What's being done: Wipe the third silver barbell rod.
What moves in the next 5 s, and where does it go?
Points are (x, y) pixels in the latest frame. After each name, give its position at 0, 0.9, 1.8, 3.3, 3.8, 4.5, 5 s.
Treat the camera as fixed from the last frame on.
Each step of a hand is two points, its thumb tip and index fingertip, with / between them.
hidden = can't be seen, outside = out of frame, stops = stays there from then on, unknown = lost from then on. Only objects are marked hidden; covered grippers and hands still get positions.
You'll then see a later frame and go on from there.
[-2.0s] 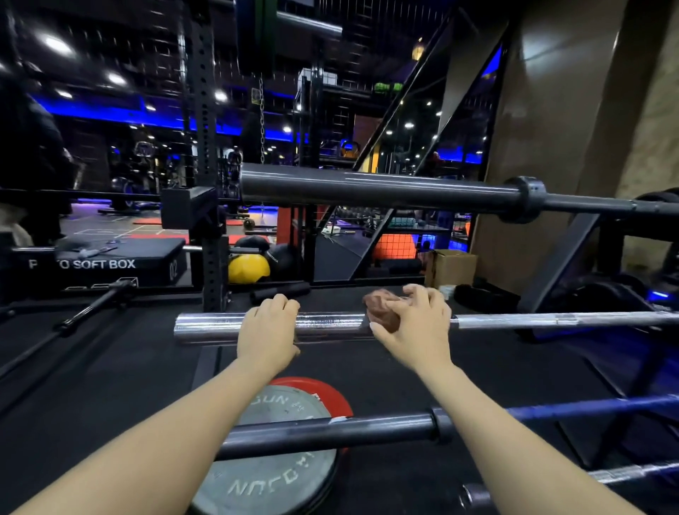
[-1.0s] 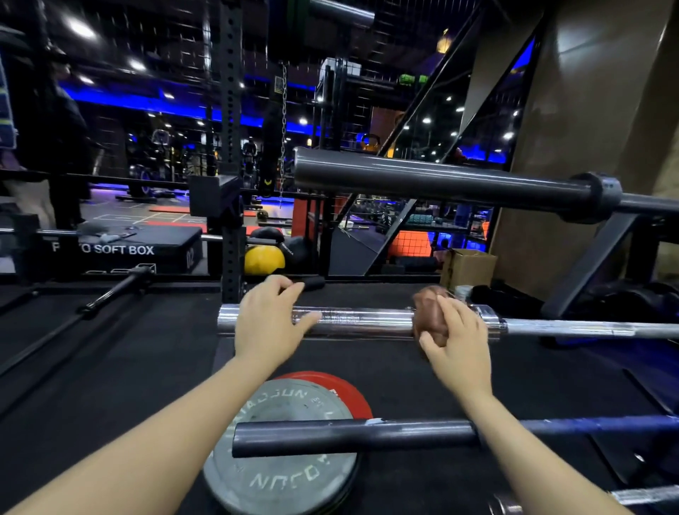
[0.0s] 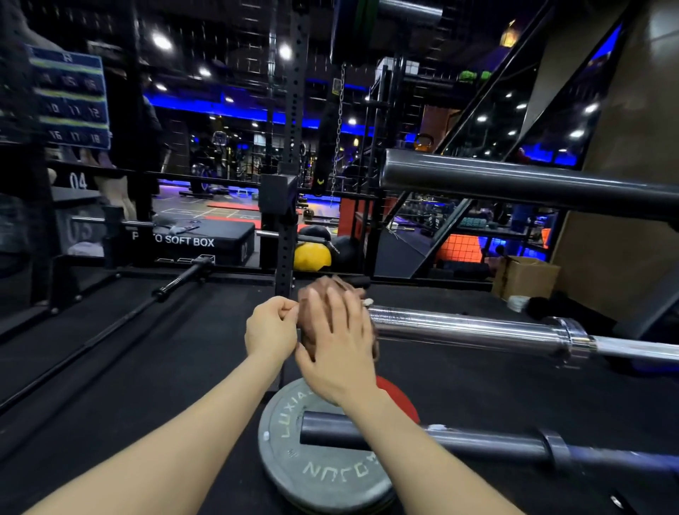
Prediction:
brown cleaning cloth: (329, 308) (379, 311) (527, 332) (434, 324) (363, 313) (518, 329) (591, 307)
left hand: (293, 305)/(301, 309) (295, 305)/(298, 305) (435, 340)/(433, 320) (298, 314)/(302, 313) (297, 316)/(300, 309) (450, 321)/(450, 302) (527, 325)/(526, 303)
right hand: (302, 340)/(317, 291) (379, 350)/(373, 306) (529, 371)/(535, 323) (399, 329)/(415, 301) (372, 354)/(355, 309) (536, 369)/(525, 333) (592, 306)/(612, 285)

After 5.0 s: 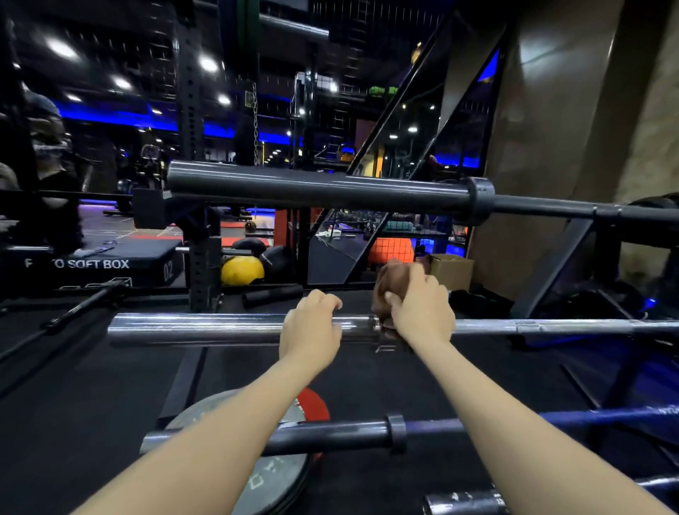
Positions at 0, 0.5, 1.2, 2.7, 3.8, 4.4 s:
brown cleaning cloth: (392, 293) (401, 331) (418, 326) (467, 328) (411, 340) (410, 337)
left hand: (337, 315)/(340, 296) (363, 334)/(357, 306) (369, 334)/(358, 311) (391, 358)/(382, 316) (394, 349)/(385, 311) (394, 352)/(383, 306)
right hand: (390, 292)/(408, 273) (411, 335)/(392, 312) (414, 294)/(410, 293) (407, 319)/(406, 307) (394, 301)/(392, 305) (403, 305)/(396, 302)

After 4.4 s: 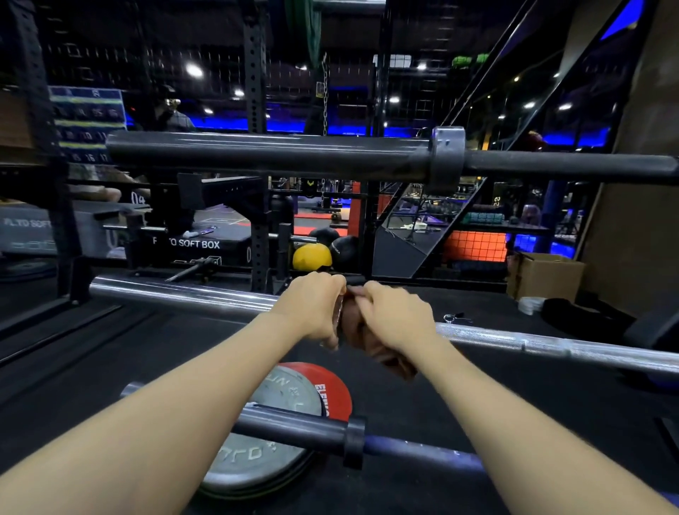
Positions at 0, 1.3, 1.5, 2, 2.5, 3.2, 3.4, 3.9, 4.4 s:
brown cleaning cloth: (371, 334) (448, 339) (475, 337) (446, 320) (433, 325) (430, 347) (435, 325) (440, 326) (446, 331)
left hand: (336, 349)/(340, 294) (379, 330)/(372, 293) (378, 326)/(376, 310) (382, 326)/(379, 308) (373, 325)/(373, 311) (379, 330)/(377, 306) (379, 331)/(376, 311) stops
right hand: (362, 295)/(365, 292) (450, 361)/(440, 321) (425, 343)/(438, 323) (400, 349)/(410, 326) (399, 344)/(404, 325) (405, 287)/(409, 298) (405, 338)/(408, 319) (421, 349)/(421, 323) (436, 335)/(433, 322)

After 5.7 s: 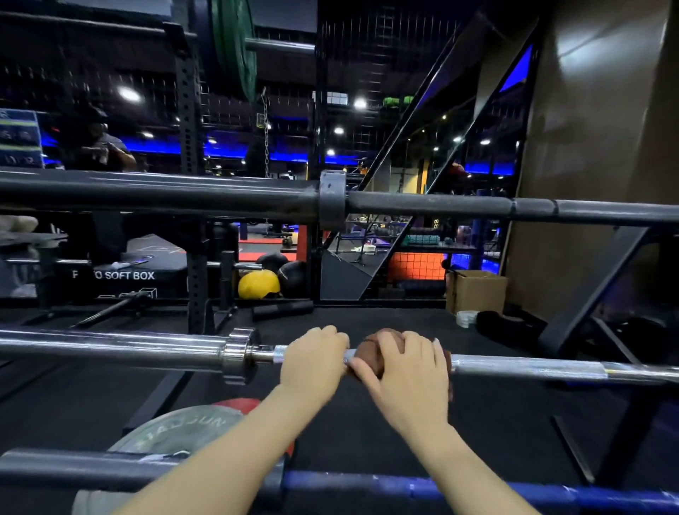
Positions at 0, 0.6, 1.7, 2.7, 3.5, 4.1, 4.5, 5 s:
brown cleaning cloth: (384, 350) (403, 361) (455, 367) (484, 367) (431, 361) (463, 361) (455, 360) (480, 366)
left hand: (348, 352)/(342, 342) (354, 360)/(344, 342) (384, 356)/(385, 338) (386, 358)/(383, 337) (386, 358)/(384, 339) (387, 356)/(385, 338) (386, 356)/(383, 340) (390, 360)/(385, 344)
right hand: (358, 359)/(385, 355) (395, 328)/(410, 331) (452, 348)/(450, 350) (486, 351)/(489, 345) (424, 348)/(427, 340) (470, 347)/(470, 342) (438, 346)/(437, 342) (398, 361)/(411, 345)

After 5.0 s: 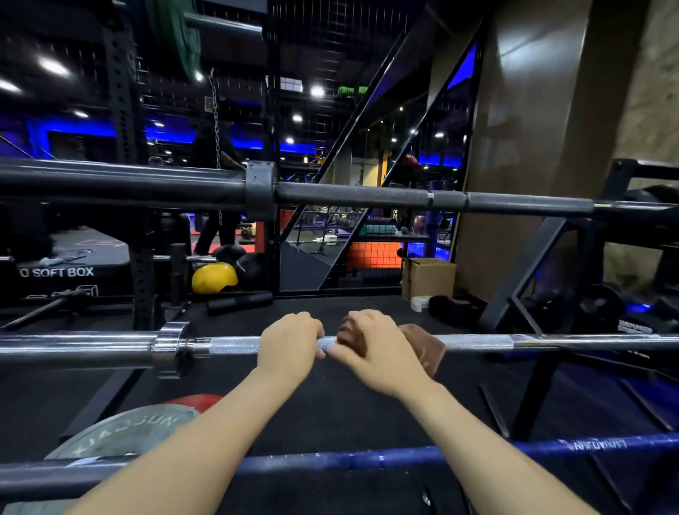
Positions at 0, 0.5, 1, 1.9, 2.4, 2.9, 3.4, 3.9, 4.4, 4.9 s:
brown cleaning cloth: (403, 344) (382, 360) (382, 363) (389, 335) (447, 339) (445, 341) (444, 340) (417, 341) (416, 342) (447, 338)
left hand: (325, 344)/(322, 330) (325, 341)/(322, 331) (320, 346)/(317, 338) (320, 344)/(314, 332) (321, 342)/(315, 335) (321, 341)/(314, 338) (328, 341)/(315, 338) (367, 343)/(363, 335) (368, 338)/(364, 343) (368, 346)/(361, 336)
right hand: (329, 344)/(345, 329) (353, 309)/(354, 315) (354, 311)/(358, 320) (383, 320)/(388, 312) (422, 319)/(433, 312) (428, 325)/(434, 311) (428, 332)/(431, 316) (395, 351)/(395, 321) (386, 336)/(392, 324) (434, 320)/(435, 311)

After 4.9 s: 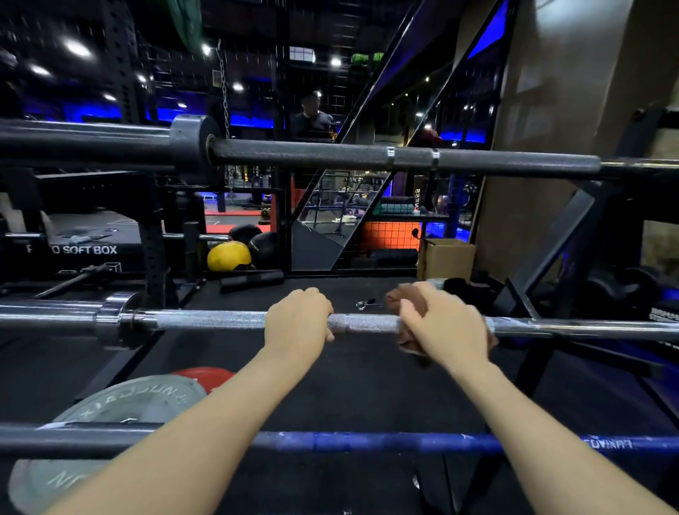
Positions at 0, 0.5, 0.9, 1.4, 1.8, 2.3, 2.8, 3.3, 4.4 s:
brown cleaning cloth: (419, 319) (423, 321) (371, 322) (378, 321) (385, 336) (382, 324) (372, 317) (505, 317) (507, 324)
left hand: (329, 324)/(323, 314) (327, 325)/(320, 317) (330, 323)/(321, 317) (333, 324)/(321, 323) (332, 322)/(319, 319) (328, 321)/(321, 320) (329, 324)/(320, 320) (414, 327)/(402, 314) (417, 324)/(404, 325)
right hand: (404, 299)/(410, 289) (424, 305)/(422, 289) (373, 325)/(373, 292) (363, 341)/(371, 291) (364, 282)/(372, 294) (362, 290)/(375, 297) (363, 297)/(377, 300) (502, 311)/(497, 305) (493, 325)/(492, 307)

